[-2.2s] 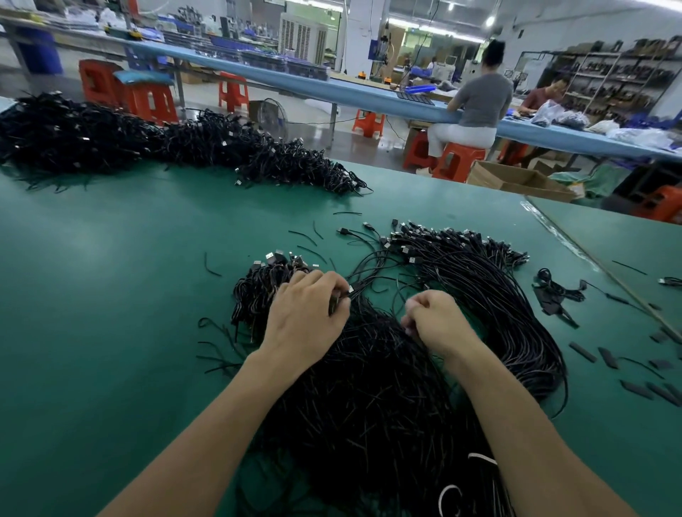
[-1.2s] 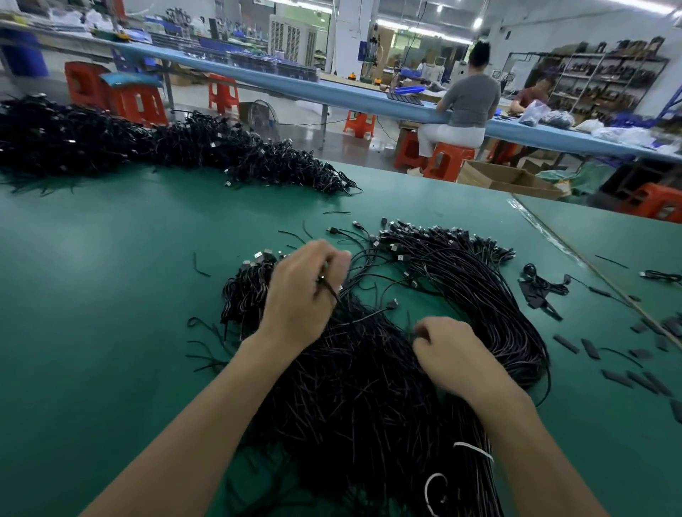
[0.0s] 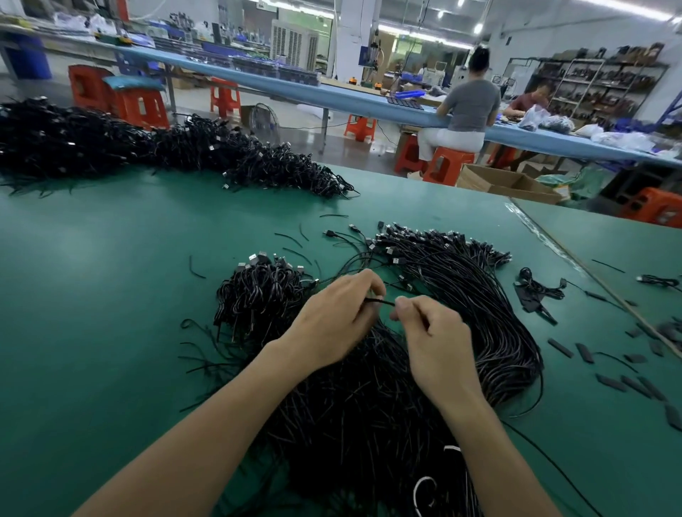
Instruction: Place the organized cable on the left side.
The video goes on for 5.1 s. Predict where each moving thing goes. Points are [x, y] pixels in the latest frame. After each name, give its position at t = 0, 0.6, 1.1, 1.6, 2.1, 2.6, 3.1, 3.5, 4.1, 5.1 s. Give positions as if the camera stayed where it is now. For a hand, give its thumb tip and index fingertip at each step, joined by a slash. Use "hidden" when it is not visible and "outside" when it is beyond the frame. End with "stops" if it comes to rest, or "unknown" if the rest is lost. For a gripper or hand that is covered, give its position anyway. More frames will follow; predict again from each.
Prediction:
black USB cable: [382, 302] [373, 308] [341, 344] [355, 338] [345, 329] [311, 318] [349, 366] [319, 361] [335, 347] [311, 287]
left hand: [375, 296]/[378, 296] [386, 326]/[399, 355] [339, 257]/[366, 283] [369, 294]/[361, 367] [354, 279]/[370, 306] [331, 250]/[338, 284] [375, 311]/[367, 361] [365, 309]/[333, 357] [349, 292]/[368, 365] [307, 260]/[329, 305]
right hand: [400, 297]/[389, 321] [391, 292]/[381, 313] [350, 329]/[350, 361] [369, 305]/[373, 321] [352, 335]/[365, 362] [353, 325]/[351, 358] [360, 348]/[370, 359] [358, 327]/[361, 331] [344, 307]/[347, 312] [376, 364]/[384, 375]

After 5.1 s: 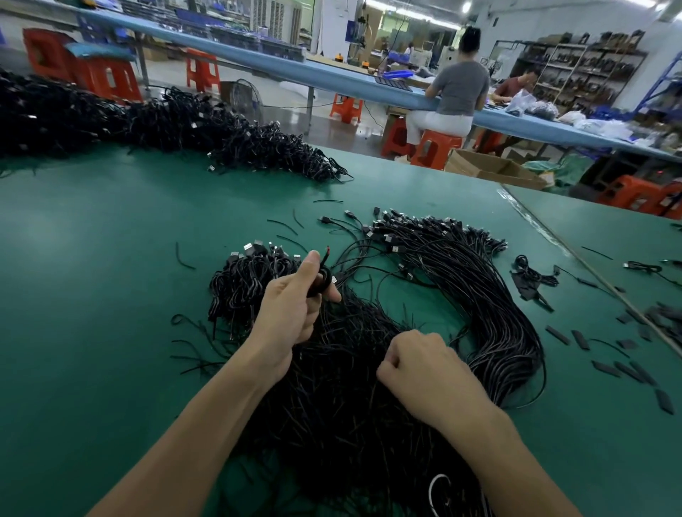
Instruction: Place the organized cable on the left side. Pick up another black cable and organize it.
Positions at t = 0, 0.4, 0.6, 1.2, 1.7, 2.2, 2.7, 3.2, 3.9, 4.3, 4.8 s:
black USB cable: [320, 281] [354, 316] [359, 318] [364, 315] [361, 316] [346, 296] [346, 354] [360, 363] [366, 325] [370, 283] [371, 314]
black twist tie: hidden [389, 296] [376, 309] [354, 306] [352, 318] [348, 312] [355, 331] [362, 349] [372, 315] [386, 300] [384, 299]
left hand: [315, 251]/[341, 300] [354, 286]/[378, 335] [358, 281]/[401, 294] [352, 275]/[393, 268] [346, 282]/[392, 279] [323, 257]/[369, 305] [375, 304]/[354, 348] [393, 410]/[380, 394] [371, 317]/[388, 319] [393, 303]/[377, 305] [369, 274]/[388, 305]
right hand: [387, 361]/[395, 371] [394, 293]/[393, 307] [370, 322]/[373, 333] [371, 305]/[363, 316] [376, 311]/[361, 308] [354, 317]/[351, 320] [357, 338]/[359, 343] [357, 357]/[359, 340] [381, 314]/[382, 321] [389, 286]/[387, 295] [380, 304]/[373, 315]

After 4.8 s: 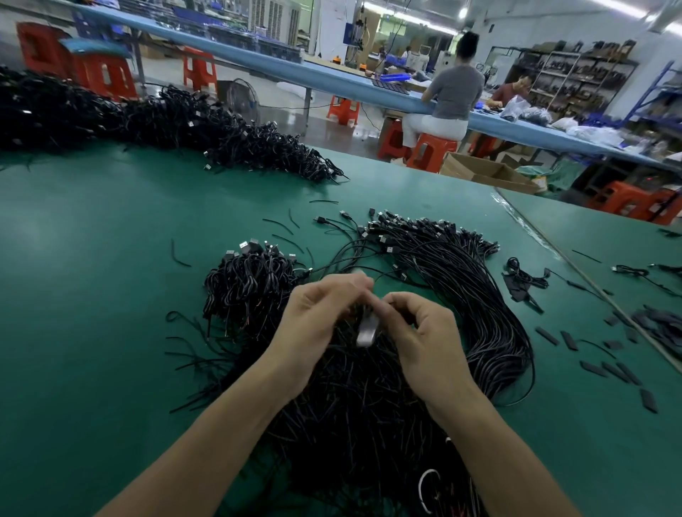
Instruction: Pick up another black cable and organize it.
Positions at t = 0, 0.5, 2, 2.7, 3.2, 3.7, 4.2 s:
black USB cable: [364, 311] [371, 292] [378, 292] [262, 261] hidden hidden hidden
black USB cable: hidden hidden hidden hidden [405, 282] [360, 297] [378, 290]
left hand: [363, 272]/[381, 303] [361, 298]/[360, 301] [380, 313]/[384, 294] [275, 256]/[273, 255] [356, 300]/[361, 270] [352, 264]/[362, 281] [344, 236]/[327, 278]
right hand: [373, 302]/[366, 313] [374, 295]/[366, 298] [371, 310]/[361, 320] [434, 347]/[442, 347] [420, 296]/[407, 290] [382, 314]/[375, 313] [457, 321]/[464, 343]

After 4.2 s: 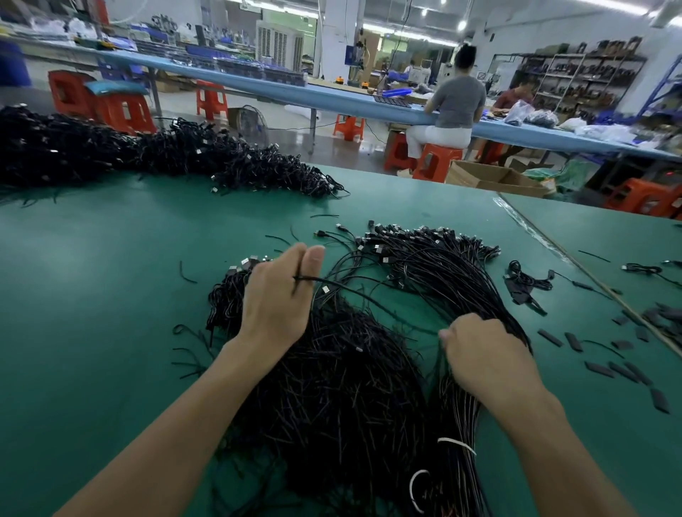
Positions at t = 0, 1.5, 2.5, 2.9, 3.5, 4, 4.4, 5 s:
black USB cable: [362, 295] [375, 312] [328, 322] [331, 331] [329, 318] [351, 312] [325, 312] [346, 348]
left hand: [321, 246]/[312, 285] [380, 325]/[366, 390] [342, 283]/[327, 343] [336, 280]/[359, 288] [324, 276]/[303, 322] [351, 313]/[338, 379] [329, 273]/[358, 267] [367, 303]/[352, 373]
right hand: [443, 323]/[452, 345] [398, 290]/[387, 298] [354, 296]/[351, 327] [335, 343]/[354, 372] [367, 328]/[383, 351] [383, 271]/[377, 294] [331, 361]/[336, 391] [365, 319]/[378, 328]

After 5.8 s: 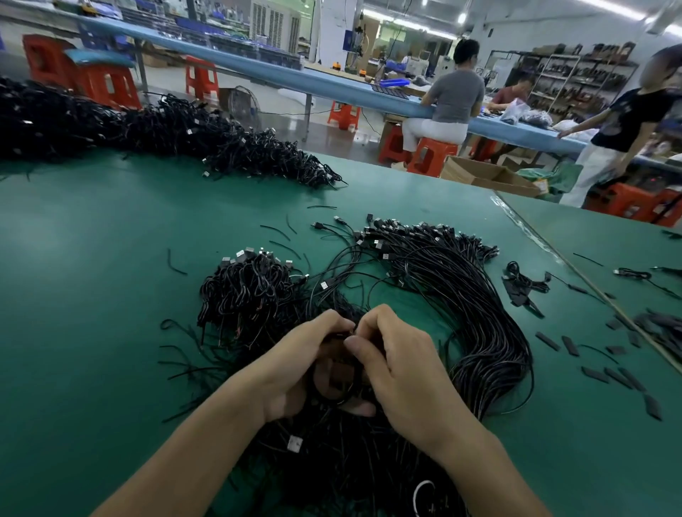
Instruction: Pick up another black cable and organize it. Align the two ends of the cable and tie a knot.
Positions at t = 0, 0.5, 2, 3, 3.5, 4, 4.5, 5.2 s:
black USB cable: [334, 371] [324, 324] [333, 340] [322, 360] [342, 367] [343, 370] [321, 374] [339, 332]
black twist tie: hidden hidden [357, 308] [347, 329] [342, 338] hidden hidden [355, 305]
left hand: [357, 326]/[379, 361] [329, 281]/[335, 341] [352, 316]/[368, 307] [333, 280]/[331, 348] [370, 411]/[357, 391] [367, 396]/[362, 386] [360, 356]/[369, 350] [358, 305]/[364, 311]
right hand: [349, 338]/[361, 353] [361, 332]/[375, 331] [365, 295]/[366, 303] [328, 341]/[324, 344] [333, 349]/[330, 322] [333, 352]/[333, 356] [371, 340]/[361, 339] [359, 313]/[355, 303]

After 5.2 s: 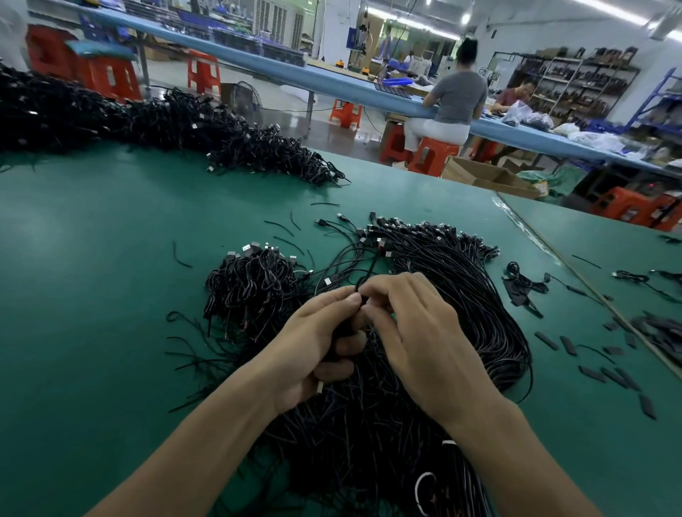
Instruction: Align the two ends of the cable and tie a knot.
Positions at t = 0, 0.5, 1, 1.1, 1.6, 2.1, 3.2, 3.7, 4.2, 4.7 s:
black USB cable: [346, 325] [344, 322] [356, 277] [357, 276] [357, 308] [368, 288] [356, 318] [367, 299] [318, 279] [269, 242]
black twist tie: [362, 300] [355, 302] [351, 291] [354, 290] [366, 301] [371, 302] hidden [370, 316] hidden hidden
left hand: [365, 300]/[371, 305] [358, 300]/[360, 302] [347, 273]/[352, 290] [351, 277]/[359, 294] [332, 259]/[374, 285] [368, 312]/[370, 281] [366, 289]/[386, 315] [371, 320]/[380, 315] [322, 293]/[330, 284] [290, 260]/[283, 235]
right hand: [366, 307]/[363, 297] [363, 299]/[365, 308] [353, 291]/[346, 302] [357, 290]/[351, 301] [368, 295]/[357, 308] [375, 300]/[366, 304] [370, 313]/[364, 321] [374, 308]/[368, 315] [381, 319]/[379, 328] [437, 355]/[438, 350]

